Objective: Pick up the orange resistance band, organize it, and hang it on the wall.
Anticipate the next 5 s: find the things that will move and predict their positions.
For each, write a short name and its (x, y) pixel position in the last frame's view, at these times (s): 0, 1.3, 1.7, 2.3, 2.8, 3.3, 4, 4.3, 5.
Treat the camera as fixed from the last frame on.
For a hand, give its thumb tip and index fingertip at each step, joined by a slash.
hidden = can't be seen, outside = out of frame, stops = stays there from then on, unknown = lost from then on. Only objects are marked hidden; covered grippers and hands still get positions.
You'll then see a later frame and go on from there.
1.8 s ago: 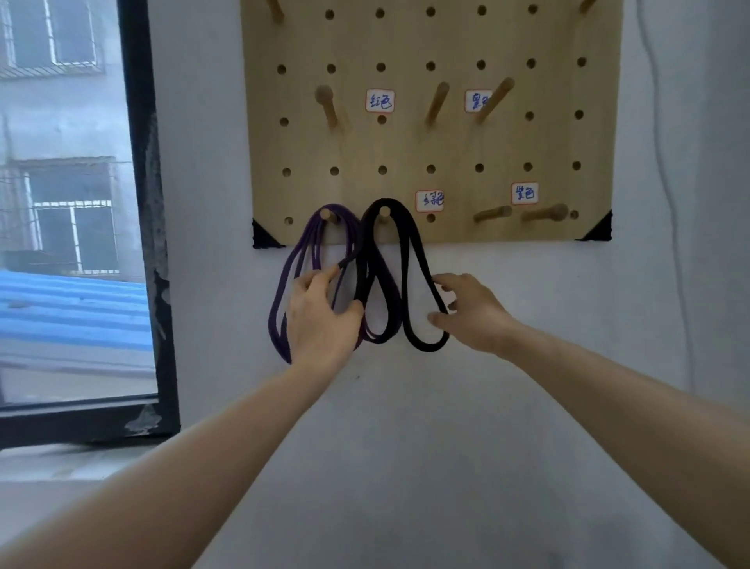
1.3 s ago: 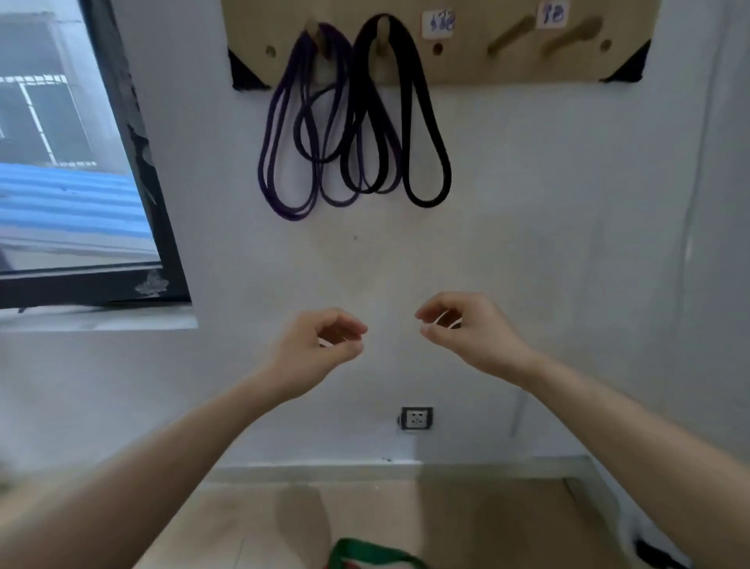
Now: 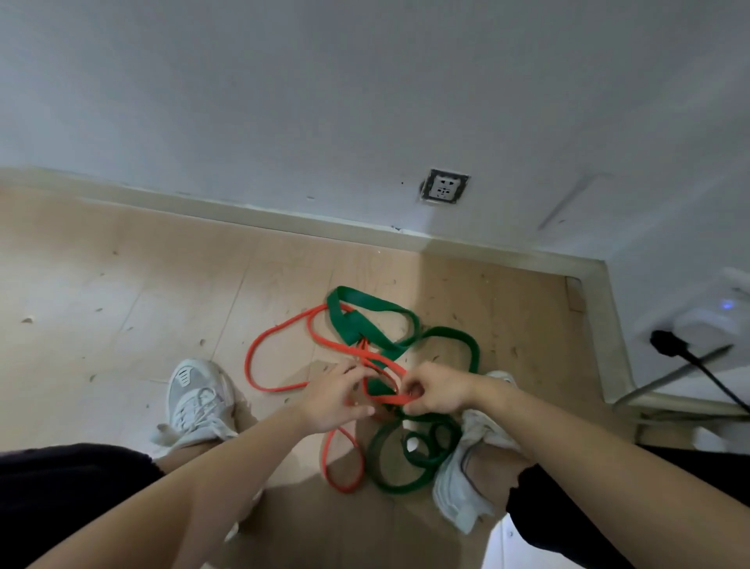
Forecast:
orange resistance band: (346, 370) hidden (314, 266) (378, 292) (348, 252) (350, 237) (445, 218) (451, 176) (465, 131)
left hand: (374, 408)/(375, 380) (547, 242)/(539, 275) (378, 85)/(368, 64) (337, 132)/(333, 136) (279, 80)/(287, 110) (337, 69)/(342, 61) (435, 128)/(440, 119) (458, 153)/(459, 123) (452, 109)/(455, 107)

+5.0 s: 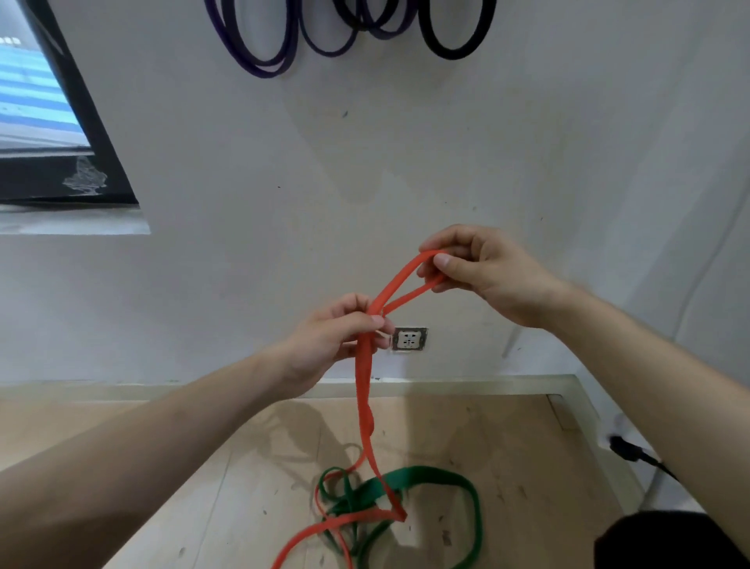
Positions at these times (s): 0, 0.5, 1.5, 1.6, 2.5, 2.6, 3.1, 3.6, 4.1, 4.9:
orange resistance band: (364, 397) (344, 403) (343, 414) (344, 391) (329, 411) (319, 404) (337, 391) (358, 327) (331, 369) (349, 380)
left hand: (382, 321)/(384, 319) (371, 311)/(377, 333) (362, 317)/(363, 348) (361, 323)/(366, 357) (354, 289)/(351, 322) (347, 288)/(348, 322) (352, 291)/(368, 322) (346, 316)/(358, 344) (338, 276)/(340, 307) (351, 291)/(371, 318)
right hand: (439, 261)/(423, 255) (441, 273)/(426, 262) (392, 274)/(391, 302) (420, 235)/(412, 263) (371, 315)/(357, 305) (363, 313)/(359, 320) (378, 284)/(375, 297) (487, 200)/(473, 211) (400, 334)/(387, 311) (377, 275)/(373, 282)

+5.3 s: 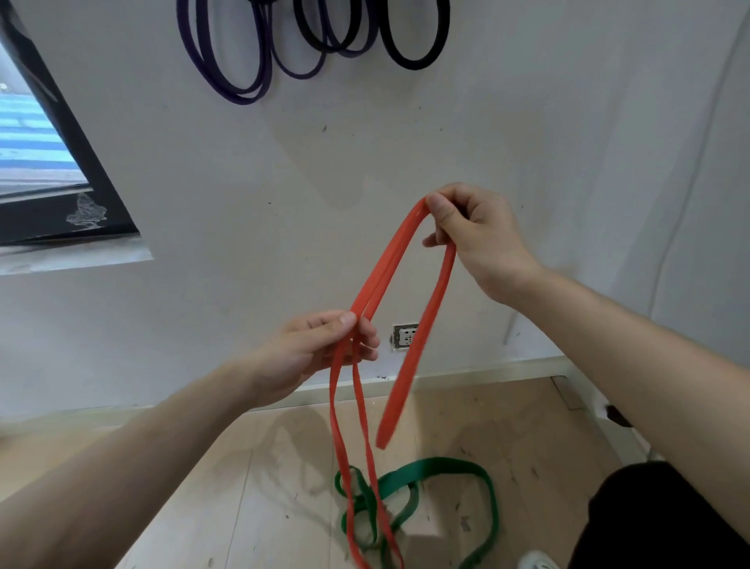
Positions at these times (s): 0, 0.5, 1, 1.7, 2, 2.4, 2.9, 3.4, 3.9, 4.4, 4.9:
orange resistance band: (363, 340) (329, 342) (331, 383) (391, 317) (349, 350) (350, 382) (379, 351) (346, 410) (377, 391) (375, 374) (381, 402)
left hand: (354, 317)/(373, 339) (303, 246)/(320, 268) (334, 266)/(354, 292) (336, 288)/(364, 307) (327, 273)/(351, 301) (331, 280)/(350, 311) (336, 286)/(363, 315) (341, 279)/(362, 313) (337, 276)/(358, 309) (341, 274)/(362, 298) (343, 290)/(356, 313)
right hand: (431, 198)/(421, 212) (392, 293)/(387, 300) (359, 269)/(353, 275) (424, 226)/(416, 239) (403, 339)/(384, 326) (358, 282)/(352, 285) (394, 224)/(386, 227) (352, 322)/(346, 304) (356, 278)/(354, 284) (390, 237)/(386, 248) (355, 305)/(349, 301)

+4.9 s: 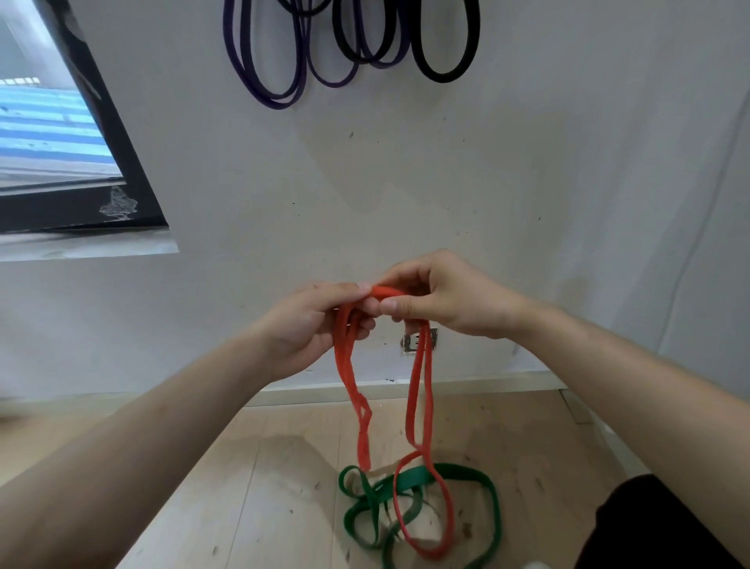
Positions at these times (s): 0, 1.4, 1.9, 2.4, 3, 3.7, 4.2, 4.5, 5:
orange resistance band: (398, 399) (409, 386) (399, 385) (420, 391) (426, 409) (404, 384) (425, 386) (403, 406) (421, 376)
left hand: (367, 289)/(378, 312) (328, 310)/(339, 310) (321, 305)/(329, 317) (327, 313)/(332, 333) (389, 322)/(404, 318) (378, 321)/(391, 317) (360, 295)/(372, 298) (379, 299)/(391, 295) (381, 318)/(390, 328)
right hand: (379, 304)/(371, 300) (430, 294)/(432, 310) (434, 307)/(435, 316) (431, 313)/(434, 322) (409, 298)/(403, 310) (429, 275)/(425, 283) (444, 344)/(447, 344) (385, 320)/(383, 323) (405, 263)/(403, 275)

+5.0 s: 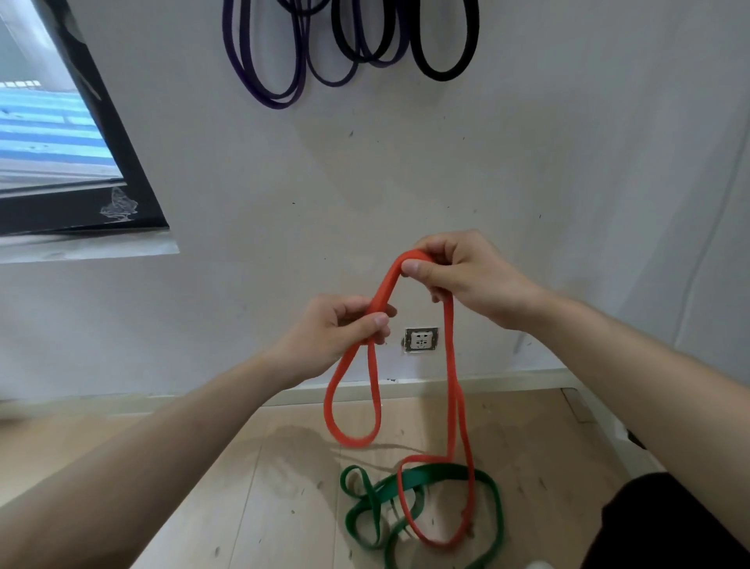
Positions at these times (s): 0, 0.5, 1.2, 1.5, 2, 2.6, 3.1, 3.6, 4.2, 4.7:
orange resistance band: (422, 375) (430, 380) (403, 405) (422, 381) (443, 366) (451, 372) (414, 411) (394, 376) (400, 338) (408, 348)
left hand: (381, 317)/(390, 327) (371, 309)/(380, 325) (378, 305)/(380, 293) (364, 349)/(367, 334) (338, 314)/(348, 315) (329, 306)/(334, 309) (403, 341)/(401, 347) (339, 267)/(350, 293) (234, 249)/(258, 264) (321, 343)/(316, 346)
right hand: (406, 262)/(404, 274) (431, 304)/(433, 318) (390, 304)/(386, 308) (409, 273)/(406, 279) (453, 255)/(449, 263) (452, 275)/(448, 283) (397, 324)/(396, 329) (393, 358)/(388, 361) (407, 287)/(398, 297) (391, 240)/(384, 244)

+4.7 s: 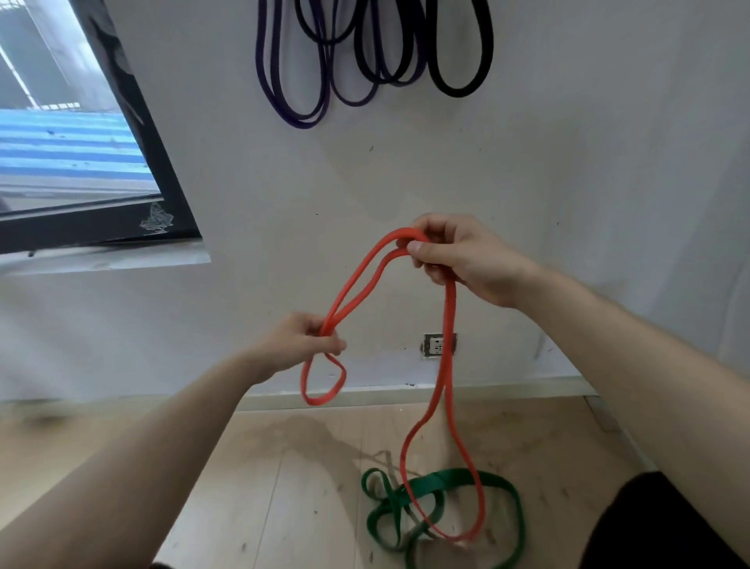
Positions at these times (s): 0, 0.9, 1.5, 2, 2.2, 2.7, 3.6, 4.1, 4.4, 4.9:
orange resistance band: (428, 352) (395, 362) (384, 342) (388, 373) (378, 366) (371, 362) (374, 362) (367, 358) (370, 363) (422, 359)
left hand: (344, 346)/(339, 350) (348, 241)/(357, 247) (347, 291)/(349, 283) (351, 259)/(359, 262) (347, 269)/(350, 275) (372, 278)/(370, 272) (367, 244)/(370, 242) (298, 236)/(308, 236) (290, 235)/(300, 234) (272, 332)/(278, 337)
right hand: (411, 249)/(404, 253) (403, 323)/(404, 322) (389, 265)/(394, 258) (401, 315)/(399, 311) (408, 290)/(414, 281) (383, 280)/(386, 269) (354, 354)/(344, 332) (356, 372)/(355, 370) (366, 384)/(358, 383) (425, 366)/(427, 361)

